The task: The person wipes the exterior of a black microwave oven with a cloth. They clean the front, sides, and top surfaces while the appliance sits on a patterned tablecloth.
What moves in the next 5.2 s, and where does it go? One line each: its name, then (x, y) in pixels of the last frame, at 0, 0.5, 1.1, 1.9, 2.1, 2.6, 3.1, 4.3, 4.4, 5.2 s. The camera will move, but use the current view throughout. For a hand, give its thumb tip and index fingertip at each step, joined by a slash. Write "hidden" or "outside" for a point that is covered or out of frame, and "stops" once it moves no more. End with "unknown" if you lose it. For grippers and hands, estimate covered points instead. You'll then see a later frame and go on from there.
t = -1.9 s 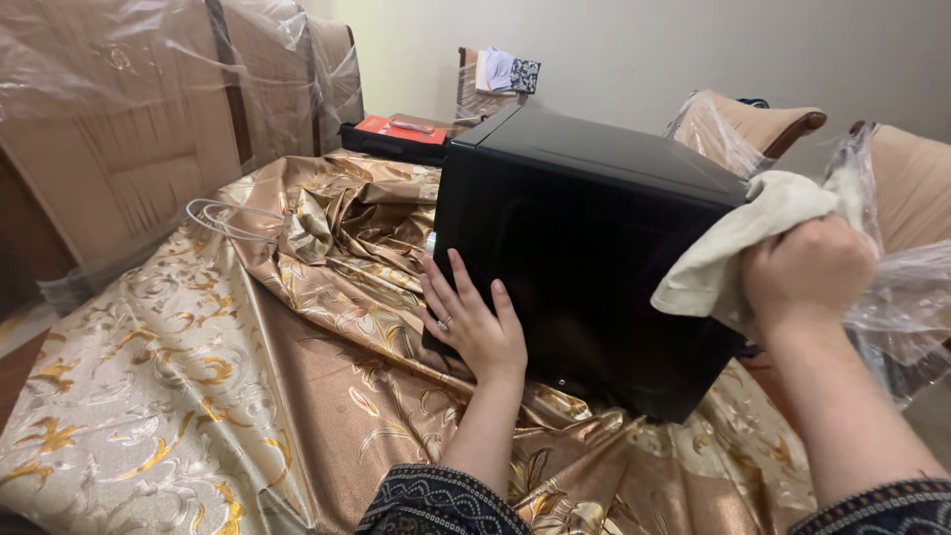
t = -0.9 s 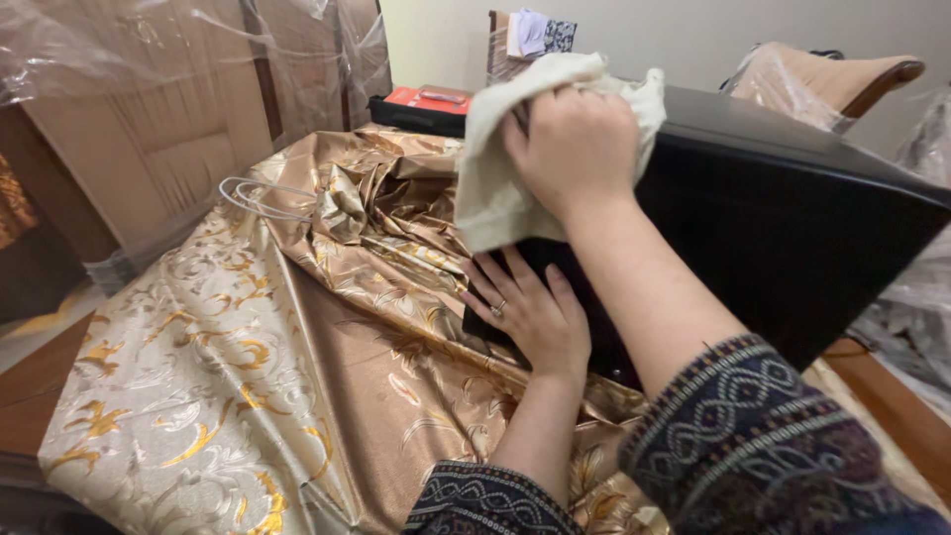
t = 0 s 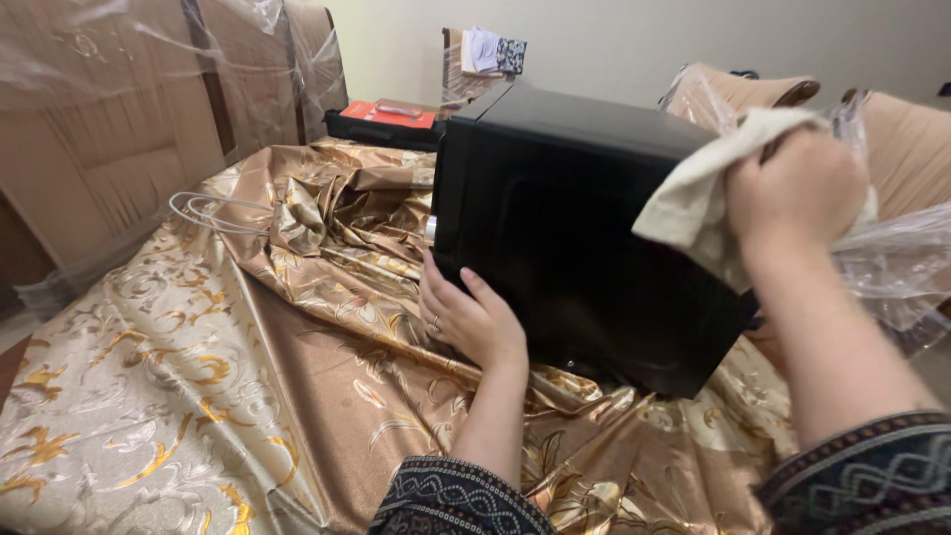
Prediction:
cream cleaning cloth: (731, 181) (557, 159) (513, 165) (516, 180) (505, 173) (595, 190) (723, 219) (534, 290) (568, 300) (574, 306)
left hand: (465, 269)/(425, 254) (474, 266)/(424, 257) (467, 272)/(421, 256) (462, 286)/(423, 257) (461, 282)/(423, 257) (461, 278)/(421, 258) (469, 283)/(420, 260) (453, 288)/(432, 258) (457, 281)/(431, 257) (461, 278)/(424, 260)
right hand: (755, 133)/(772, 156) (537, 123)/(569, 137) (437, 182)/(491, 127) (460, 219)/(485, 133) (450, 169)/(490, 126) (557, 149)/(606, 155) (770, 185)/(772, 202) (510, 310)/(509, 268) (539, 310)/(556, 266) (529, 328)/(558, 280)

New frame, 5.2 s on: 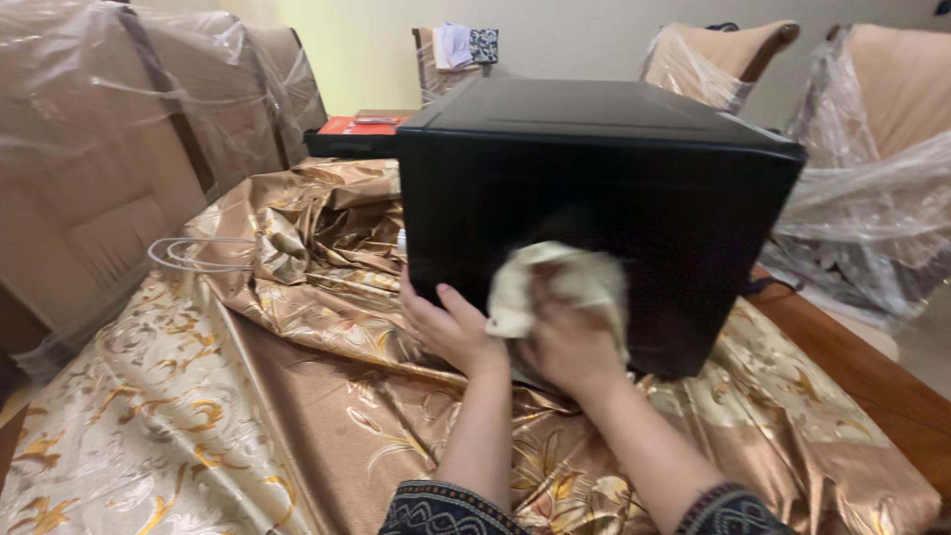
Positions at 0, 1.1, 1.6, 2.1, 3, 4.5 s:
cream cleaning cloth: (562, 297) (722, 286) (575, 299) (609, 290) (540, 319) (601, 304)
right hand: (520, 325)/(542, 272) (654, 275)/(704, 249) (544, 321)/(550, 275) (540, 332)/(542, 300) (513, 356)/(499, 326) (566, 321)/(574, 292)

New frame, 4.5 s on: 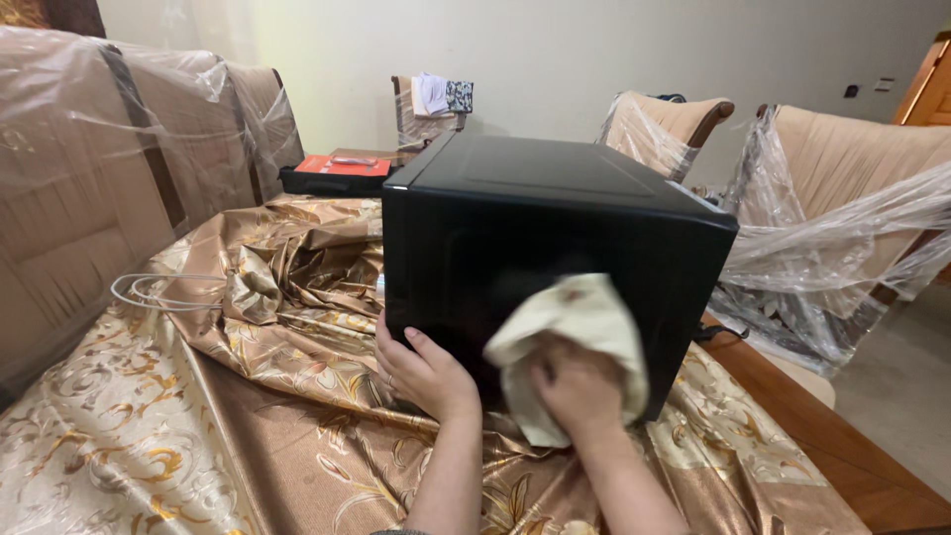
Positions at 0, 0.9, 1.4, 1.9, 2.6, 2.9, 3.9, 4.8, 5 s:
cream cleaning cloth: (569, 342) (660, 333) (643, 331) (604, 251) (591, 311) (677, 334) (567, 331) (538, 333) (658, 342)
right hand: (536, 359)/(543, 331) (589, 333)/(613, 310) (599, 333)/(643, 309) (530, 252)/(588, 208) (544, 310)/(622, 280) (639, 309)/(681, 302) (523, 327)/(539, 297) (499, 351)/(504, 302) (634, 326)/(676, 311)

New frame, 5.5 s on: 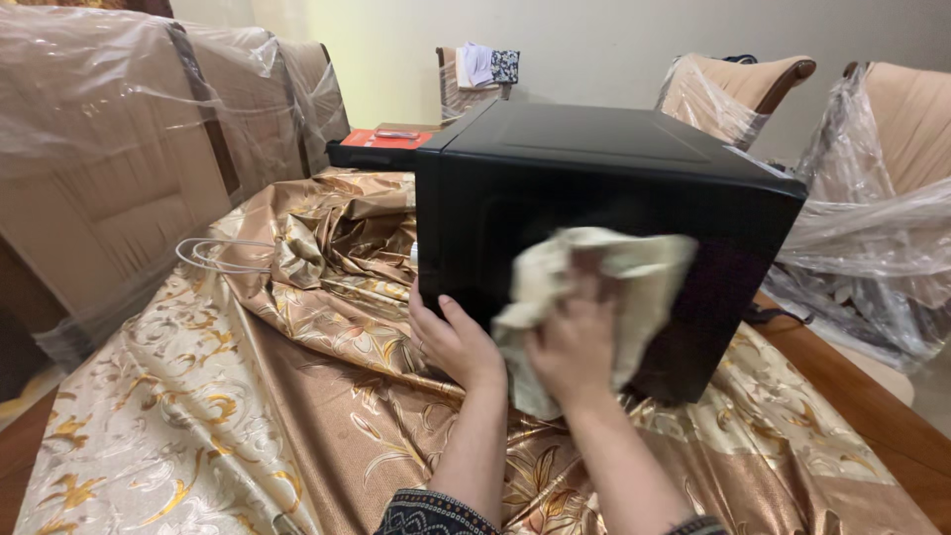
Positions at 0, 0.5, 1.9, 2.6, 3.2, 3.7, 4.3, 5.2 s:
cream cleaning cloth: (594, 297) (648, 293) (508, 313) (497, 312) (599, 284) (735, 303) (522, 266) (523, 179)
left hand: (443, 298)/(417, 282) (416, 305)/(411, 276) (421, 306)/(424, 281) (411, 301)/(429, 277) (418, 302)/(417, 277) (411, 300)/(415, 281) (432, 298)/(413, 277) (463, 295)/(405, 280)
right hand: (526, 316)/(546, 274) (573, 296)/(606, 256) (475, 341)/(459, 309) (479, 329)/(462, 306) (520, 318)/(539, 273) (690, 285)/(754, 265) (482, 285)/(495, 254) (465, 177)/(491, 135)

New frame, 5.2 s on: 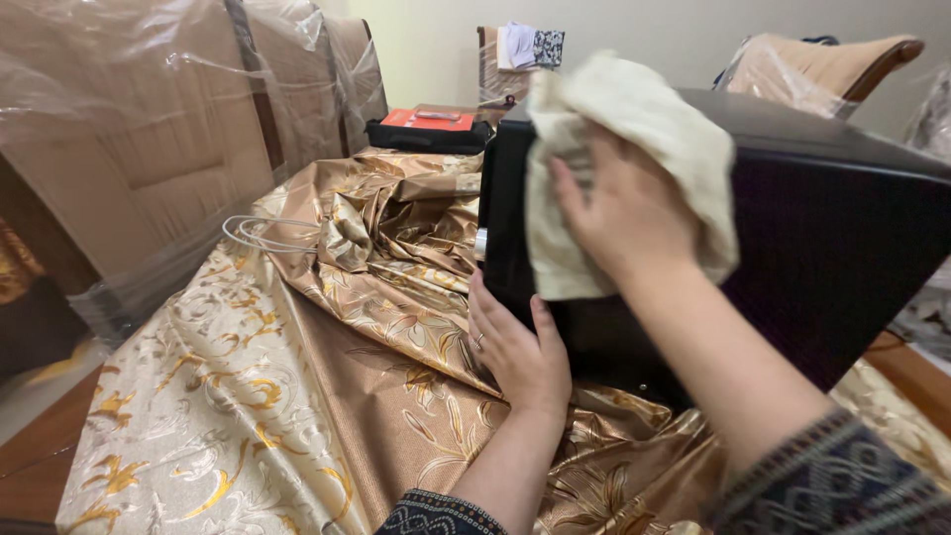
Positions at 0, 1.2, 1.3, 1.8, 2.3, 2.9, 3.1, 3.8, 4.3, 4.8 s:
cream cleaning cloth: (627, 166) (857, 196) (848, 197) (519, 177) (758, 146) (857, 196) (849, 200) (797, 376) (681, 412) (688, 274)
left hand: (539, 296)/(472, 276) (537, 293)/(478, 274) (544, 293)/(478, 273) (537, 290)/(468, 278) (526, 290)/(475, 271) (511, 296)/(478, 273) (529, 299)/(477, 269) (693, 392)/(713, 335) (600, 334)/(610, 314) (689, 268)/(663, 248)
right hand: (558, 162)/(589, 114) (831, 127)/(814, 136) (810, 125)/(805, 144) (458, 156)/(466, 129) (714, 107)/(719, 132) (851, 121)/(849, 144) (886, 133)/(878, 177) (722, 385)/(740, 348) (946, 112)/(946, 91) (871, 242)/outside

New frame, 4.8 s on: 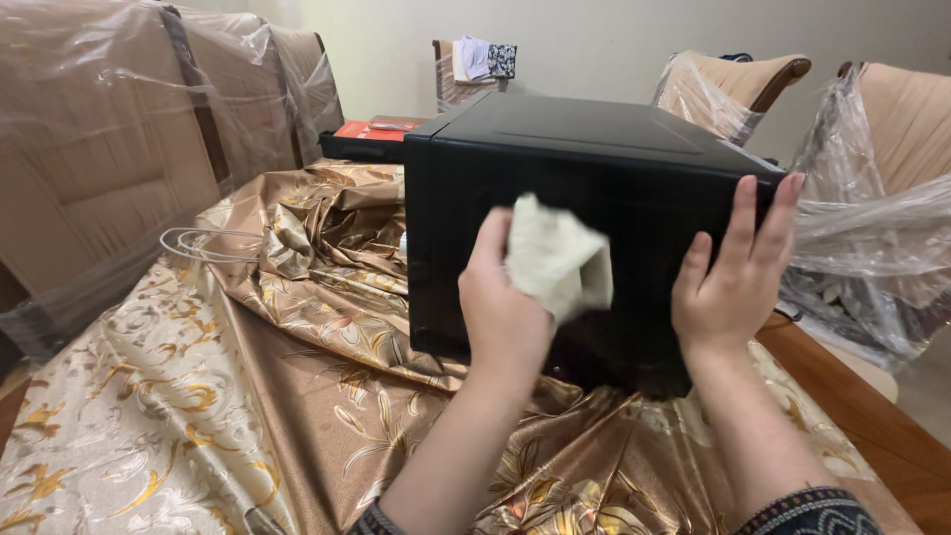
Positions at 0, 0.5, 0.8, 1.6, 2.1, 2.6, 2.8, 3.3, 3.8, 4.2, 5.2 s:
cream cleaning cloth: (556, 260) (665, 194) (451, 193) (516, 354) (457, 299) (527, 222) (543, 346) (588, 390) (552, 351) (447, 280) (566, 350)
left hand: (553, 255)/(538, 239) (696, 270)/(715, 224) (504, 233)/(492, 226) (560, 350)/(552, 363) (505, 282)/(488, 265) (583, 211)/(555, 208) (591, 320)/(570, 322) (649, 391)/(645, 373) (608, 338)/(610, 326) (498, 277)/(488, 251) (608, 378)/(610, 375)
right hand: (703, 230)/(750, 178) (687, 229)/(739, 182) (699, 233)/(747, 181) (699, 236)/(741, 192) (702, 239)/(744, 195) (698, 242)/(742, 195) (693, 243)/(734, 192) (679, 302)/(712, 262) (678, 307)/(714, 266) (683, 308)/(720, 265) (687, 321)/(714, 266)

